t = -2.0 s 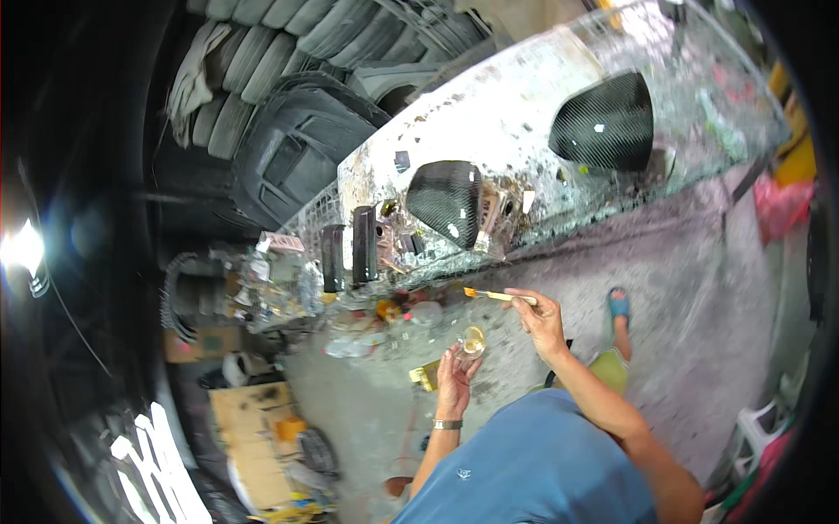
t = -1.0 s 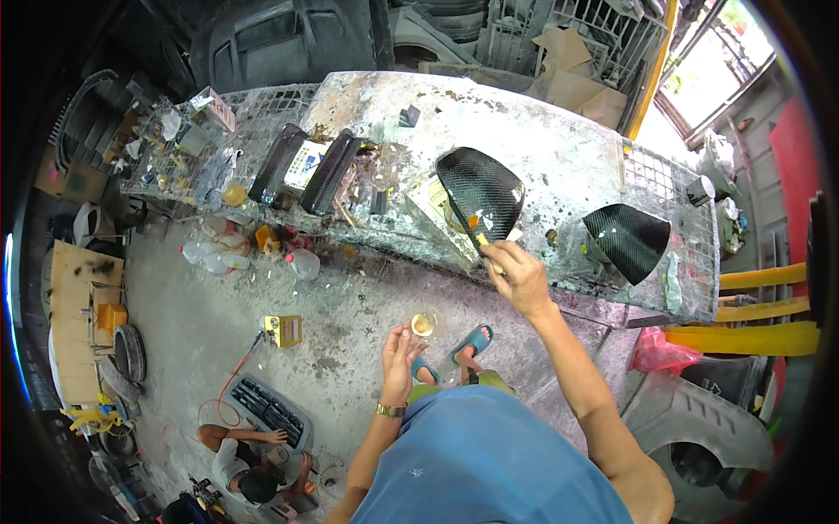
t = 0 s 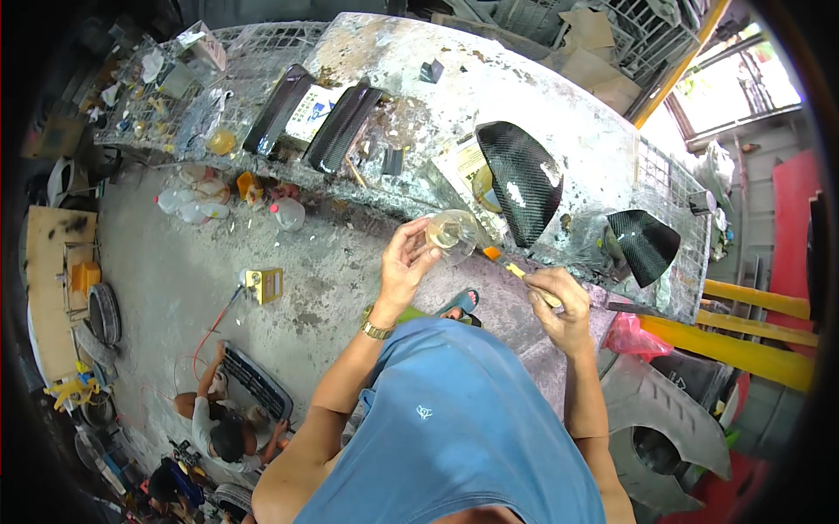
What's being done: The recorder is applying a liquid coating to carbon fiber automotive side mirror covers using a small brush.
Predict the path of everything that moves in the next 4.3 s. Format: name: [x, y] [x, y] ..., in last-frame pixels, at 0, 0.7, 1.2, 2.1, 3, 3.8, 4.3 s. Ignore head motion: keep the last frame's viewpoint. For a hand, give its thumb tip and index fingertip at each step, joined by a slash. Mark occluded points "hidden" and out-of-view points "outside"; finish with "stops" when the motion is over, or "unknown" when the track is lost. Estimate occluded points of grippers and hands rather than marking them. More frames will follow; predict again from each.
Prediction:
small brush with orange bristles: [519, 272] [537, 248] [544, 215] [515, 189] [523, 251] [550, 265] [548, 217]
clear plastic cup of coating: [451, 234] [467, 238] [471, 253] [477, 244] [480, 248] [482, 268] [471, 267]
left hand: [439, 251]/[427, 221] [450, 244]/[448, 229] [456, 259]/[452, 249] [462, 250]/[461, 239] [465, 254]/[465, 244] [468, 274]/[464, 264] [455, 275]/[454, 267]
right hand: [532, 292]/[528, 278] [542, 263]/[542, 251] [553, 233]/[552, 223] [511, 198]/[518, 199] [534, 277]/[531, 265] [559, 285]/[557, 274] [548, 217]/[549, 214]

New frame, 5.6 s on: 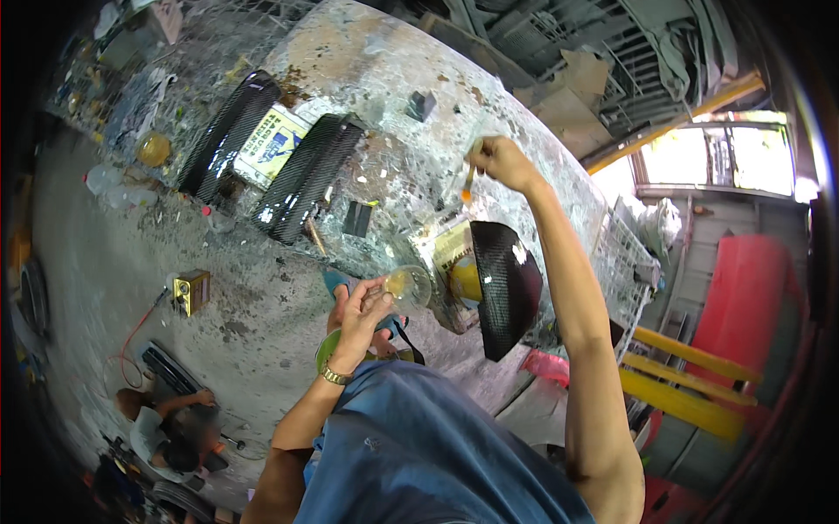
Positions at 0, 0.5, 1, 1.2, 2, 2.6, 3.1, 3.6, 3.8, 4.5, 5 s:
small brush with orange bristles: [471, 176] [556, 339] [501, 351] [518, 332] [482, 353] [474, 373] [463, 424] [468, 391] [483, 370] [469, 368] [482, 360]
clear plastic cup of coating: [406, 286] [403, 289] [407, 346] [404, 362] [387, 373] [378, 375] [418, 376] [428, 372] [446, 366] [400, 362] [399, 364]
left hand: [390, 297]/[388, 281] [380, 294]/[382, 285] [392, 362]/[395, 343] [390, 381]/[390, 362] [377, 392]/[372, 370] [367, 392]/[364, 370] [406, 389]/[400, 367] [414, 381]/[413, 364] [430, 373]/[431, 358] [385, 369]/[385, 361] [384, 372]/[383, 363]
right hand: [469, 159]/[473, 162] [575, 339]/[569, 335] [514, 351]/[508, 345] [524, 338]/[519, 331] [487, 363]/[483, 350] [471, 383]/[476, 370] [461, 429]/[466, 422] [477, 400]/[473, 388] [489, 384]/[487, 372] [468, 377]/[473, 364] [485, 369]/[485, 357]

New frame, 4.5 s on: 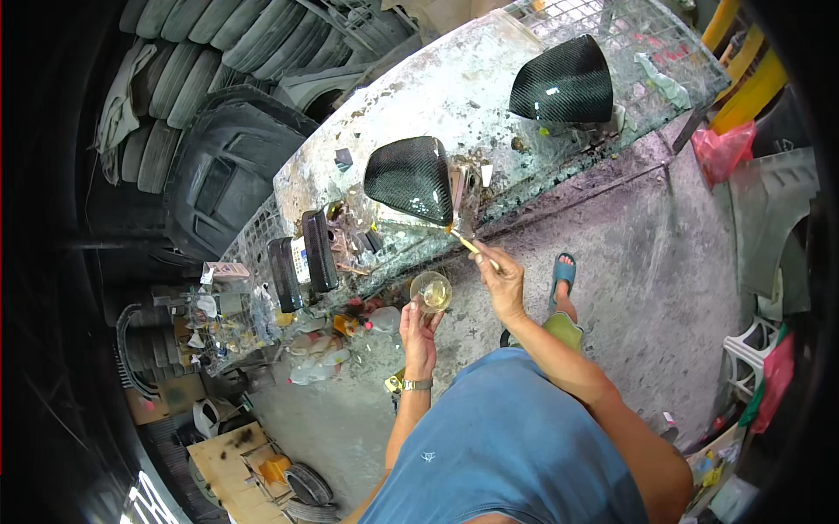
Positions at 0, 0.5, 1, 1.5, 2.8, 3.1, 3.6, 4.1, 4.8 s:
small brush with orange bristles: [472, 248] [491, 230] [493, 218] [570, 196] [629, 120] [611, 137] [607, 150] [602, 146] [599, 126]
clear plastic cup of coating: [431, 292] [433, 294] [443, 295] [488, 279] [588, 242] [591, 258] [614, 243] [618, 245] [611, 238]
left hand: [413, 305]/[420, 300] [415, 307]/[422, 302] [424, 310]/[431, 297] [468, 286]/[478, 278] [574, 249]/[572, 247] [585, 261]/[577, 264] [614, 248]/[601, 254] [617, 250]/[606, 255] [610, 240]/[599, 247]
right hand: [480, 255]/[476, 241] [504, 233]/[498, 225] [507, 223]/[501, 215] [581, 203]/[574, 195] [644, 125]/[636, 125] [626, 145]/[617, 143] [621, 154]/[611, 155] [616, 151]/[606, 151] [608, 133]/[603, 130]

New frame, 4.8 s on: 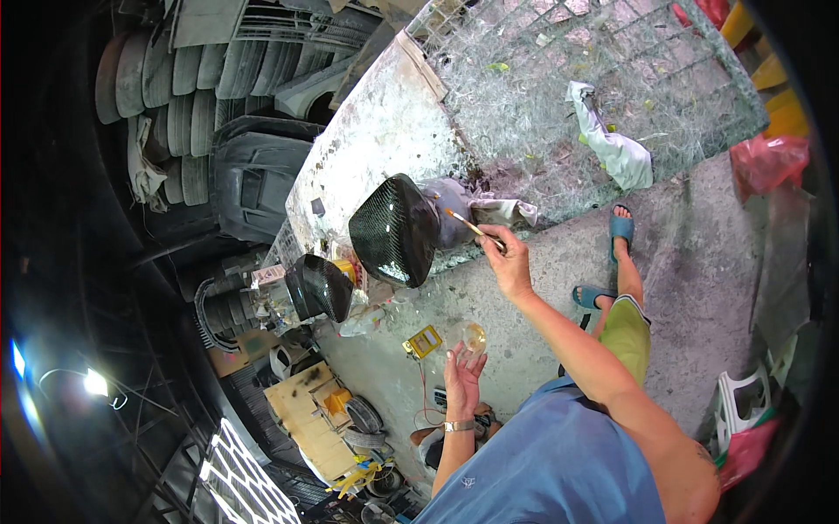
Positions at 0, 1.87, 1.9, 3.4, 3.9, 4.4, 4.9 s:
small brush with orange bristles: [475, 229] [579, 203] [559, 206] [396, 293] [331, 234] [346, 246] [353, 220]
clear plastic cup of coating: [472, 339] [474, 360] [475, 360] [439, 293] [413, 277] stops
left hand: [449, 353]/[463, 341] [460, 371]/[471, 357] [461, 371]/[471, 358] [433, 310]/[441, 299] [407, 290]/[417, 280] stops
right hand: [483, 239]/[481, 232] [592, 207]/[587, 192] [576, 210]/[572, 193] [406, 299]/[396, 294] [336, 237]/[331, 233] [336, 239]/[342, 238] [342, 213]/[348, 212]

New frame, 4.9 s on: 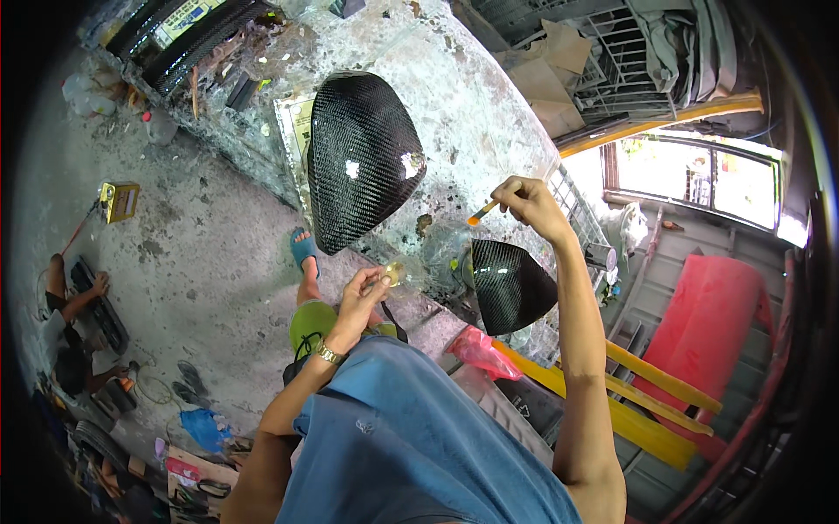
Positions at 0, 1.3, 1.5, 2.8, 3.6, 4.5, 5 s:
small brush with orange bristles: [489, 207] [584, 294] [565, 279] [559, 312] [535, 302] [525, 292] [490, 293]
clear plastic cup of coating: [402, 274] [406, 307] [405, 321] [370, 342] [384, 345] [394, 341] [400, 344]
left hand: [385, 279]/[385, 271] [392, 320]/[390, 305] [393, 339]/[385, 316] [362, 362]/[349, 336] [386, 365]/[364, 341] [401, 363]/[378, 345] [406, 364]/[388, 348]
right hand: [497, 193]/[499, 202] [590, 292]/[585, 288] [573, 285]/[565, 275] [556, 317]/[559, 311] [533, 311]/[533, 307] [523, 297]/[525, 294] [490, 300]/[489, 292]

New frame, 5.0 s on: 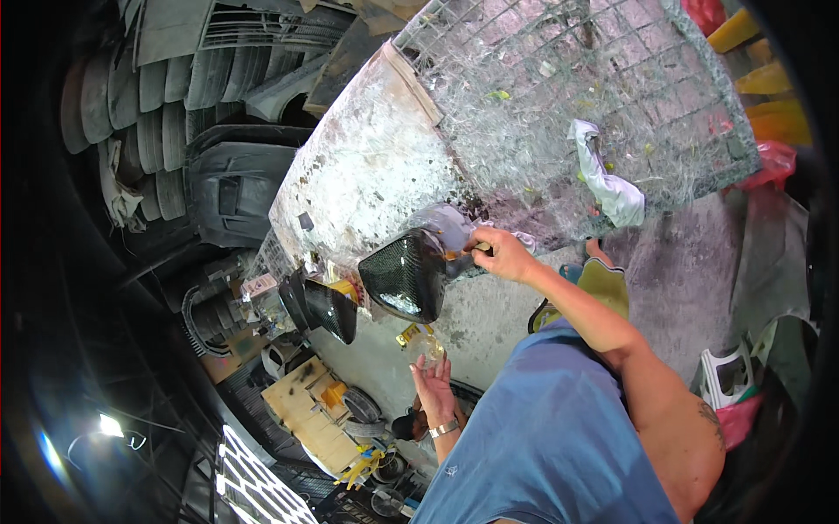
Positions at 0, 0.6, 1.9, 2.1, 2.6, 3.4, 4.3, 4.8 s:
small brush with orange bristles: [468, 249] [435, 210] [363, 247] [337, 239] [403, 48] [464, 330] [475, 270] hidden
clear plastic cup of coating: [430, 350] [455, 349] [466, 383] [471, 384] [441, 384] [492, 429] [419, 421] [417, 427]
left hand: [411, 369]/[426, 356] [439, 367]/[451, 350] [451, 407]/[466, 393] [457, 404]/[472, 391] [440, 407]/[442, 391] [494, 442]/[495, 431] [424, 431]/[425, 422] [419, 436]/[422, 426]
right hand: [476, 252]/[471, 246] [438, 199]/[432, 196] [345, 249]/[351, 244] [323, 237]/[330, 233] [390, 18]/[391, 23] [464, 331]/[461, 327] [469, 272]/[473, 271] [477, 271]/[479, 269]

